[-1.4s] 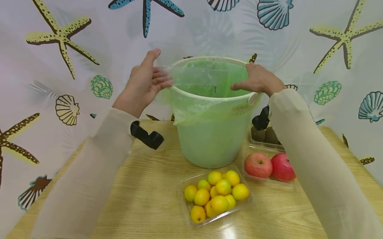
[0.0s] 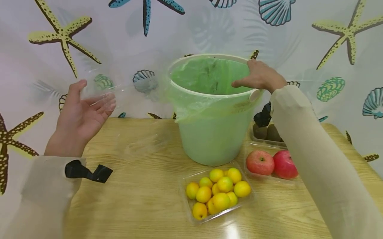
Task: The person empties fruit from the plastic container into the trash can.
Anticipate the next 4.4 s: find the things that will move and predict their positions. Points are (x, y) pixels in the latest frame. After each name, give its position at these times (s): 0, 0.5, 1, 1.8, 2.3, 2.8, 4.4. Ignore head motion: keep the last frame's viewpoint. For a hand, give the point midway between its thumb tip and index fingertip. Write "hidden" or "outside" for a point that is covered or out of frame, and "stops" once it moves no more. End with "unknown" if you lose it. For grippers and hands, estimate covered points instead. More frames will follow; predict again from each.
clear plastic container: (121, 83) (121, 101) (130, 127) (145, 145) (151, 158) (153, 167) (154, 168)
left hand: (95, 89) (95, 108) (100, 121) (118, 145) (125, 156) (128, 162) (118, 164)

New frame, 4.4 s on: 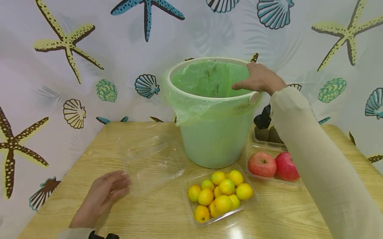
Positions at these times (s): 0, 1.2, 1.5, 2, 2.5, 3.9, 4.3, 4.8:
left hand: (121, 167) (135, 154) (148, 160) (158, 167) (170, 179) (175, 184) (175, 183) (176, 179)

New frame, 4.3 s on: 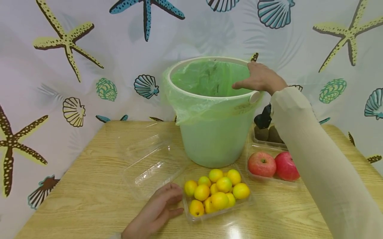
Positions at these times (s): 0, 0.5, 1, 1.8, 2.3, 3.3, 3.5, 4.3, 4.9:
clear plastic container: (216, 194) (216, 191) (215, 192) (195, 182) (173, 178) (140, 155) (135, 149) (114, 112) (111, 93)
bunch of small yellow citrus fruits: (215, 192) (215, 188) (215, 189) (195, 178) (173, 175) (141, 150) (136, 144) (116, 108) (114, 88)
left hand: (173, 183) (174, 178) (176, 179) (156, 172) (136, 171) (111, 155) (106, 150) (86, 118) (83, 100)

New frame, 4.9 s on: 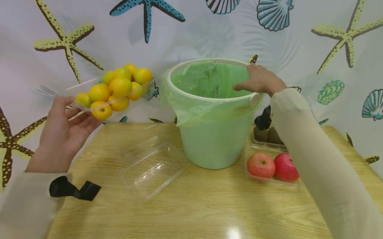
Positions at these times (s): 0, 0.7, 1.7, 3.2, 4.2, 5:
clear plastic container: (112, 94) (127, 75) (166, 67) (185, 61) (185, 59) (186, 57)
bunch of small yellow citrus fruits: (114, 90) (130, 71) (168, 64) (185, 64) (186, 68) (195, 70)
left hand: (84, 101) (95, 81) (134, 67) (154, 59) (160, 60) (165, 57)

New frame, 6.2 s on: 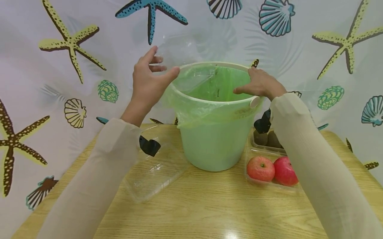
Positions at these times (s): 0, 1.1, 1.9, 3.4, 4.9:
clear plastic container: (187, 63) (183, 80) (146, 80) (142, 141) (184, 200)
left hand: (161, 63) (145, 72) (113, 86) (114, 146) (153, 191)

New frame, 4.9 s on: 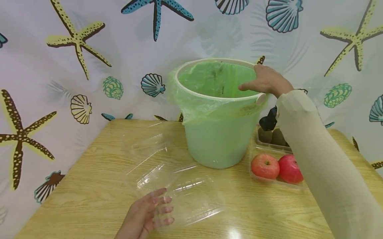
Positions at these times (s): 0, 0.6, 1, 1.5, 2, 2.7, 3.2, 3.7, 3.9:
left hand: (158, 187) (157, 192) (154, 192) (155, 197) (146, 193) (142, 148) (152, 110) (161, 77) (166, 72)

